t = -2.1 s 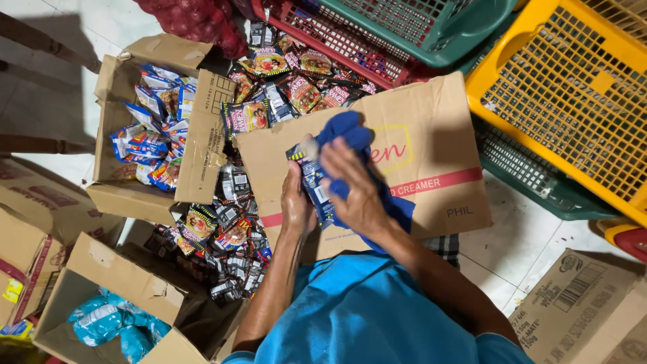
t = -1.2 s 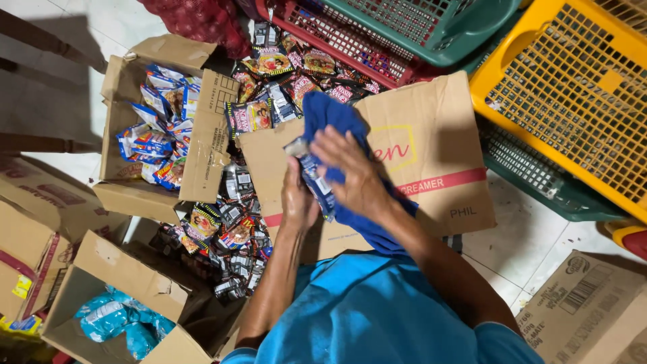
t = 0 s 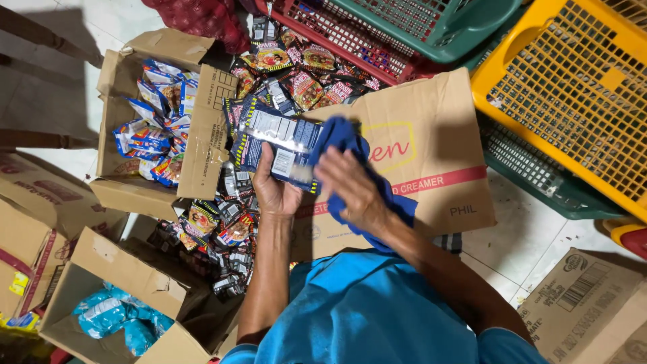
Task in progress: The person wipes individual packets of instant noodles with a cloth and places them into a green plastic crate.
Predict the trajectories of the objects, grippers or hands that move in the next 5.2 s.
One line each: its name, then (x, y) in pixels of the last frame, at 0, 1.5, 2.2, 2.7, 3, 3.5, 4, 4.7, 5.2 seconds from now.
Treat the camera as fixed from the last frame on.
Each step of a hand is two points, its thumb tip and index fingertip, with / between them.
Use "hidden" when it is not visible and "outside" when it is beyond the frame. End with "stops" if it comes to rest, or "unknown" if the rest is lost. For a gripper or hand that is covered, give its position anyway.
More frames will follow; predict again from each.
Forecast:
dark blue Nissin Ramen packet: (280, 145) (295, 144) (301, 157) (327, 148) (338, 142) (330, 134) (340, 131) (343, 134) (327, 154)
blue wiping cloth: (359, 184) (364, 183) (378, 209) (384, 214) stops
left hand: (263, 147)/(281, 132) (276, 162)/(304, 164) (263, 155)/(290, 139) (284, 165)/(320, 135) (304, 158)/(310, 130) (321, 157)/(309, 129) (323, 167)/(318, 154) (315, 167)/(317, 160) (299, 148)/(308, 146)
right hand: (327, 186)/(318, 166) (322, 207)/(305, 184) (349, 181)/(355, 154) (333, 188)/(345, 143) (365, 158)/(354, 142) (356, 164)/(355, 145) (365, 163)/(363, 145) (368, 164)/(365, 145) (369, 158)/(366, 138)

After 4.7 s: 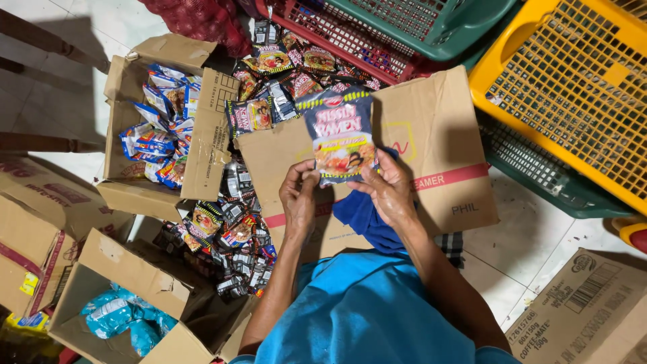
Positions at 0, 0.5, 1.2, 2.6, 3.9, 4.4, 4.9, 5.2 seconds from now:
dark blue Nissin Ramen packet: (340, 136) (324, 157) (336, 165) (346, 155) (356, 145) (357, 136) (358, 99) (362, 27)
left hand: (313, 170)/(315, 163) (296, 151)/(306, 149) (313, 160)/(318, 161) (308, 131)/(311, 123) (321, 175)/(318, 169) (317, 163)/(323, 149) (316, 122)/(321, 110) (335, 46)/(329, 27)
right hand: (365, 166)/(362, 147) (365, 160)/(362, 140) (367, 132)/(368, 123) (376, 119)/(375, 97) (390, 120)/(387, 108) (391, 116)/(389, 95) (382, 99)/(391, 67) (387, 12)/outside

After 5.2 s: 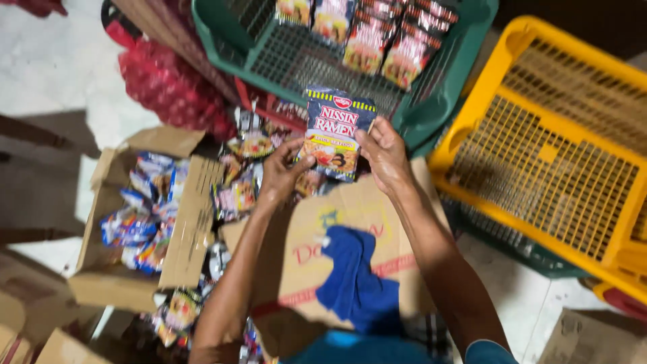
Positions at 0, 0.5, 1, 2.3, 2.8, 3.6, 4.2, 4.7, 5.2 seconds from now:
dark blue Nissin Ramen packet: (336, 134) (336, 45) (341, 45) hidden (308, 18) (308, 18) (308, 18) (308, 18) hidden
dark blue Nissin Ramen packet: (235, 197) (235, 197) (235, 197) (235, 197) (235, 197) (244, 179) (176, 176) (276, 204) (321, 215)
blue wiping cloth: (357, 280) (357, 280) (357, 280) (357, 280) (372, 248) (383, 248) (383, 225) (395, 246) (360, 253)
left hand: (312, 158)/(305, 140) (320, 62)/(319, 50) (326, 56)/(324, 47) (214, 166)/(216, 171) (239, 265)/(234, 266) (230, 188)/(230, 194) (162, 192)/(162, 188) (228, 201)/(245, 187) (285, 204)/(313, 195)
right hand: (357, 133)/(358, 120) (359, 36)/(363, 31) (361, 35)/(360, 27) (337, 114)/(327, 118) (358, 233)/(360, 219) (374, 219)/(370, 212) (406, 209)/(399, 197) (426, 235)/(404, 220) (361, 251)/(361, 233)

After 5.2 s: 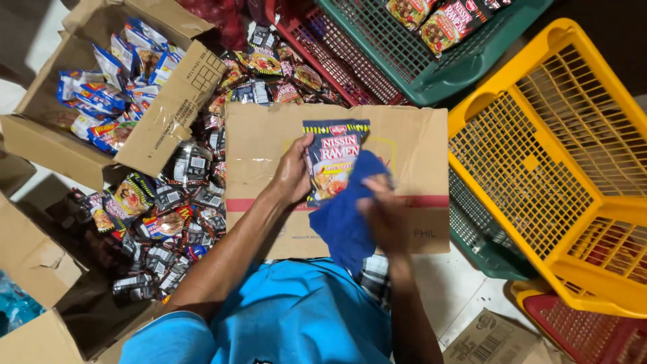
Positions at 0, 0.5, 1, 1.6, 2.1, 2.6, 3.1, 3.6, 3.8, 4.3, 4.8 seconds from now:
dark blue Nissin Ramen packet: (335, 161) (338, 167) (339, 171) (337, 174) (339, 175) (324, 164) (322, 174) (307, 145) (302, 149) (304, 151) (308, 150)
left hand: (310, 133)/(338, 136) (313, 149)/(340, 151) (322, 154)/(338, 168) (315, 139)/(338, 147) (330, 156)/(340, 161) (303, 141)/(329, 146) (302, 149)/(327, 159) (272, 137)/(313, 135) (270, 139)/(306, 129) (290, 140)/(309, 133) (284, 139)/(307, 132)
right hand: (367, 204)/(373, 187) (326, 184)/(333, 158) (346, 173)/(350, 156) (366, 167)/(367, 147) (382, 162)/(380, 154) (336, 187)/(343, 165) (326, 174)/(330, 153) (315, 197)/(312, 177) (333, 188)/(332, 166) (350, 193)/(339, 176) (369, 188)/(369, 179)

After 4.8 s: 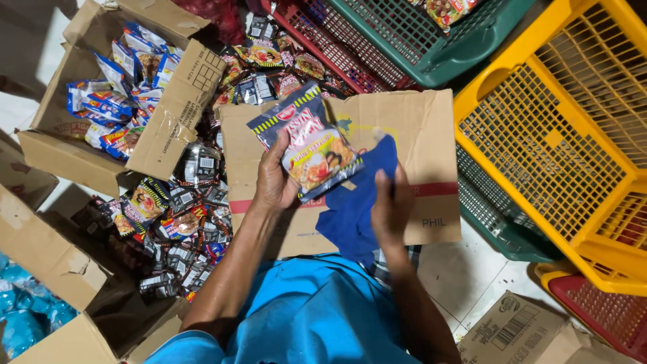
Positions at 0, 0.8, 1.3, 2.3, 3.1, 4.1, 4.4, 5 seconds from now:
dark blue Nissin Ramen packet: (306, 143) (351, 139) (358, 140) (347, 141) (324, 136) (314, 156) (318, 158) (323, 147)
blue wiping cloth: (359, 202) (346, 212) (346, 212) (346, 212) (348, 205) (350, 204) (344, 196) (339, 195)
left hand: (281, 133)/(304, 124) (321, 165)/(317, 156) (328, 175)/(323, 170) (316, 159)/(320, 161) (308, 153)/(314, 132) (301, 160)/(312, 148) (304, 156)/(317, 165) (288, 151)/(321, 150)
right hand: (373, 175)/(372, 166) (364, 170)/(368, 155) (373, 168)/(365, 157) (365, 169)/(360, 156) (345, 197)/(345, 175) (362, 171)/(364, 151) (340, 197)/(325, 165) (320, 197)/(310, 165)

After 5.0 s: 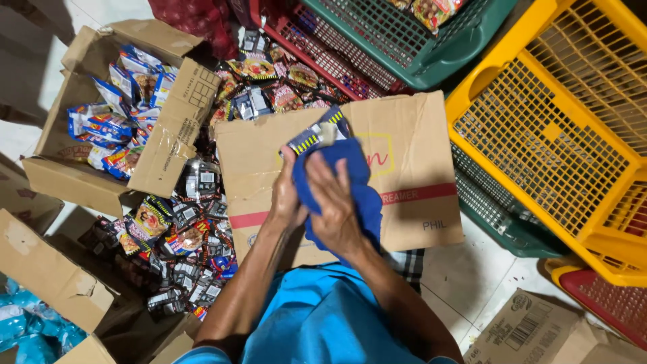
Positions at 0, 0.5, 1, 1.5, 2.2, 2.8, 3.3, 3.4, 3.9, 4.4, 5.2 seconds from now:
dark blue Nissin Ramen packet: (321, 150) (315, 137) (297, 144) (302, 150) (276, 132) (280, 136) (304, 156) (286, 148) (287, 150) (320, 146) (310, 163)
blue wiping cloth: (339, 197) (336, 194) (346, 199) (346, 202) (350, 212) (371, 209) (370, 211) (366, 207) (365, 206) (356, 207) (353, 222)
left hand: (286, 156)/(320, 153) (275, 147)/(317, 142) (251, 142)/(290, 126) (252, 145)/(291, 127) (271, 146)/(285, 135) (272, 153)/(282, 138) (309, 178)/(309, 168) (297, 169)/(297, 159) (283, 168)/(297, 156) (292, 183)/(311, 148) (289, 161)/(305, 149)
right hand: (320, 200)/(308, 168) (293, 201)/(306, 158) (325, 176)/(346, 144) (329, 166)/(344, 138) (324, 196)/(308, 175) (344, 185)/(326, 168) (352, 169)/(345, 136) (350, 177)/(339, 143) (327, 183)/(309, 160) (318, 188)/(333, 147) (338, 180)/(332, 163)

